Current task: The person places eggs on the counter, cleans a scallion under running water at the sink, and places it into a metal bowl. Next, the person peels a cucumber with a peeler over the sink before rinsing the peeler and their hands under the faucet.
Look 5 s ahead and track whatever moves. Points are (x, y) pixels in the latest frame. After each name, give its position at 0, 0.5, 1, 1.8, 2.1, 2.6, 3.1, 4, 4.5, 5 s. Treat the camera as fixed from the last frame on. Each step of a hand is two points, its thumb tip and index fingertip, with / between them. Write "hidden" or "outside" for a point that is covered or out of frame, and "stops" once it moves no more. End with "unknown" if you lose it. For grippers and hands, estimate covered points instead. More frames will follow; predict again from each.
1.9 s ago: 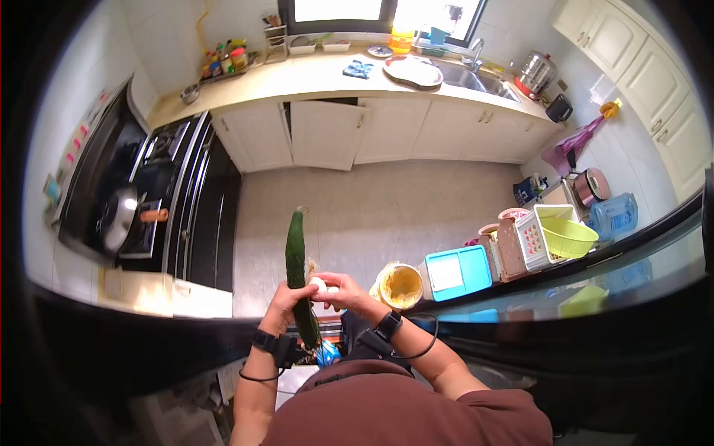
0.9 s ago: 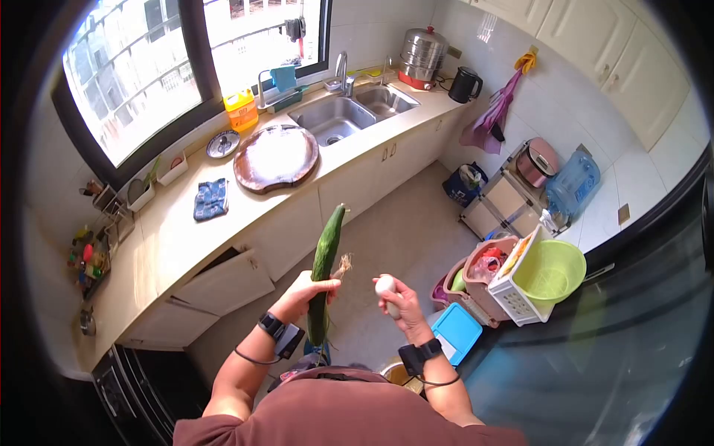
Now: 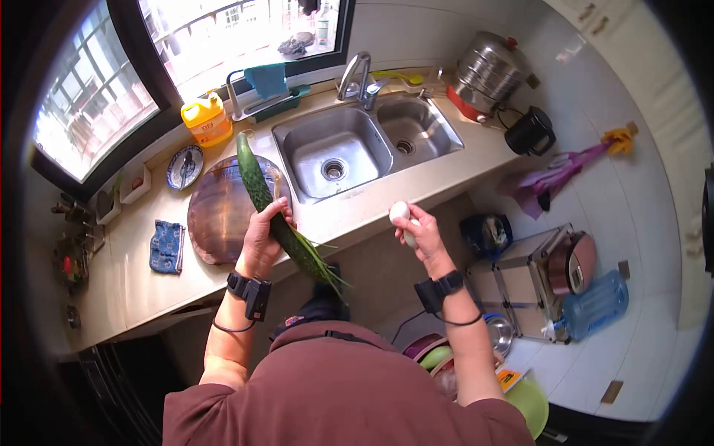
long green cucumber: (274, 219) (272, 181) (265, 185) (246, 217) (243, 216) (245, 212) (253, 207) (301, 171) (335, 145) (333, 157)
scallion bunch: (297, 237) (298, 188) (298, 179) (278, 204) (275, 202) (273, 200) (278, 196) (324, 162) (354, 139) (380, 116)
white egg: (399, 212) (358, 148) (270, 134) (238, 144) (233, 148) stops
pale bluish egg: (411, 236) hidden hidden (249, 139) stops
left hand: (282, 199)/(284, 203) (280, 169)/(283, 172) (279, 172)/(280, 175) (260, 203)/(259, 205) (257, 203)/(258, 203) (256, 199)/(256, 200) (262, 193)/(262, 195) (307, 159)/(308, 158) (343, 137)/(344, 135) (333, 151)/(333, 151)
right hand: (395, 220)/(395, 207) (355, 153)/(354, 145) (270, 139)/(268, 131) (242, 149)/(234, 138) (242, 150)/(232, 139) (248, 150)/(238, 129) (253, 148)/(244, 127) (308, 151)/(306, 162) (343, 128)/(340, 135) (375, 106)/(375, 108)

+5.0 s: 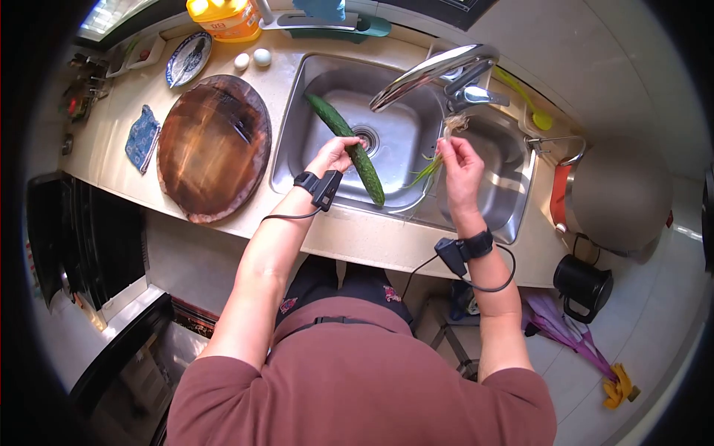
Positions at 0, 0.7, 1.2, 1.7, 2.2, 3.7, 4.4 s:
scallion bunch: (436, 162) (382, 159) (343, 144) (341, 143) (338, 146) (342, 123) (350, 143)
left hand: (357, 138)/(359, 138) (386, 135)/(396, 135) (351, 116)/(357, 118) (339, 113)/(349, 121) (337, 125)/(344, 129) (317, 83)/(322, 87) (355, 119)/(358, 122)
right hand: (443, 142)/(440, 143) (381, 144)/(381, 141) (495, 118)/(502, 101) (398, 117)/(393, 119) (340, 128)/(337, 126) (355, 158)/(357, 161) (352, 120)/(358, 116)

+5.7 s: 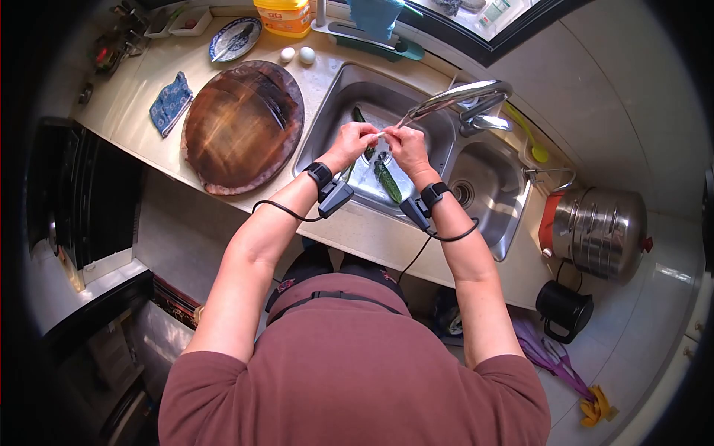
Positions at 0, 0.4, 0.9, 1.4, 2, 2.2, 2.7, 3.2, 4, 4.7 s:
scallion bunch: (357, 156) (369, 154) (370, 145) (366, 147) (368, 150) (378, 152) (375, 146) (368, 132) (371, 127) (369, 119)
left hand: (376, 137)/(377, 136) (379, 139)/(375, 135) (376, 138)/(375, 135) (375, 140)/(376, 138) (370, 112)/(376, 113) (374, 113)/(378, 111) (370, 111)/(377, 114) (352, 95)/(359, 97) (357, 93)/(363, 94) (356, 86)/(362, 89)
right hand: (386, 135)/(386, 130) (382, 139)/(381, 136) (379, 137)/(378, 145) (385, 138)/(381, 144) (382, 141)/(386, 140) (374, 137)/(370, 141) (375, 142)/(372, 146) (388, 165)/(383, 166) (408, 173)/(408, 177) (380, 161)/(380, 145)

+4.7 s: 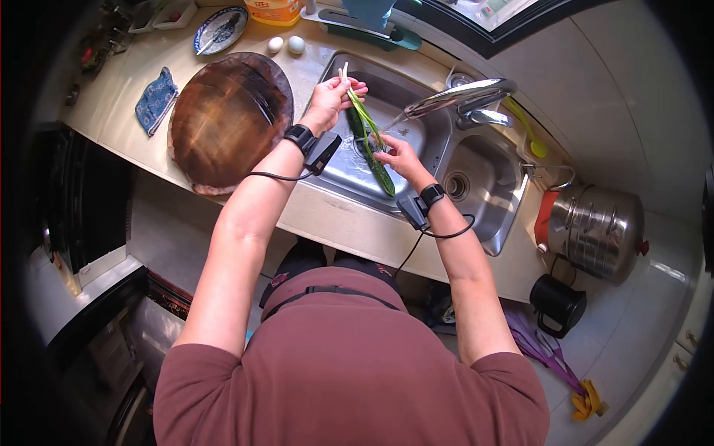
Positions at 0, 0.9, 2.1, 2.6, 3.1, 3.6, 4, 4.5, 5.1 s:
left hand: (348, 79)/(355, 81) (337, 77)/(343, 81) (337, 84)/(343, 86) (342, 87)/(348, 90) (335, 84)/(341, 86) (329, 82)/(334, 84) (329, 83)/(335, 84) (339, 83)/(346, 85) (343, 87)/(349, 89)
right hand: (374, 156)/(374, 140) (387, 153)/(379, 155) (380, 146)/(375, 151) (388, 148)/(384, 146) (386, 167)/(373, 166) (392, 171)/(381, 178) (391, 179)/(388, 179) (386, 153)/(381, 147) (383, 152)/(381, 154)

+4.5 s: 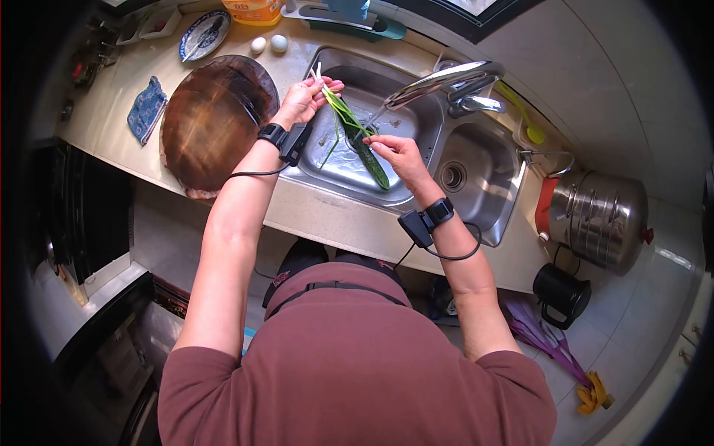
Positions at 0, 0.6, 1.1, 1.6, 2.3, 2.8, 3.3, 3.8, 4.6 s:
scallion bunch: (339, 108) (340, 113) (344, 118) (347, 126) (355, 131) (370, 138) (356, 144) (344, 151) (339, 157)
left hand: (322, 79)/(330, 80) (326, 83)/(333, 84) (327, 84)/(333, 87) (343, 105)/(349, 103) (362, 129)/(360, 122) (369, 138)/(364, 132) (359, 120)/(366, 116) (373, 132)/(380, 130) (373, 153)/(374, 153)
right hand: (371, 147)/(366, 140) (368, 146)/(367, 148) (372, 139)/(370, 140) (361, 102)/(356, 111) (376, 110)/(379, 104) (403, 119)/(396, 127) (360, 113)/(365, 107) (386, 149)/(393, 152) (374, 146)/(380, 151)

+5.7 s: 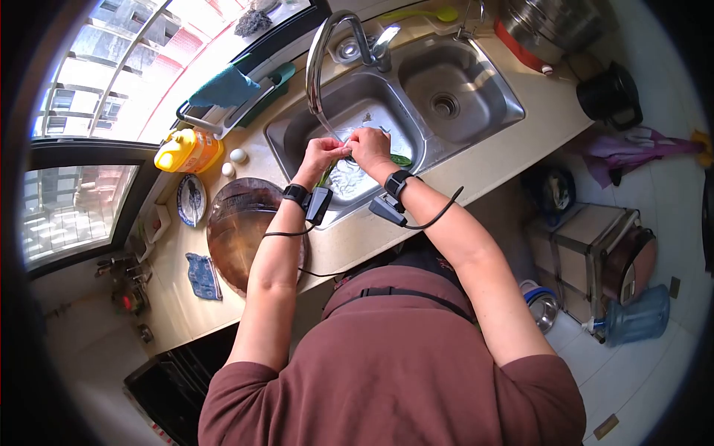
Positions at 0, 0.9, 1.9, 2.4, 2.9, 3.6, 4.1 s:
scallion bunch: (329, 167) (331, 147) (343, 142) (338, 147) (336, 145) hidden hidden
left hand: (348, 149)/(346, 150) (330, 131)/(333, 127) (334, 124)/(339, 124) (330, 131)/(337, 128) (328, 133)/(333, 132) (331, 130)/(334, 126) (336, 124)/(338, 118)
right hand: (348, 143)/(351, 144) (324, 111)/(321, 123) (373, 130)/(376, 121) (364, 141)/(358, 132) (342, 127)/(343, 116) (327, 120)/(329, 115) (375, 152)/(377, 143)

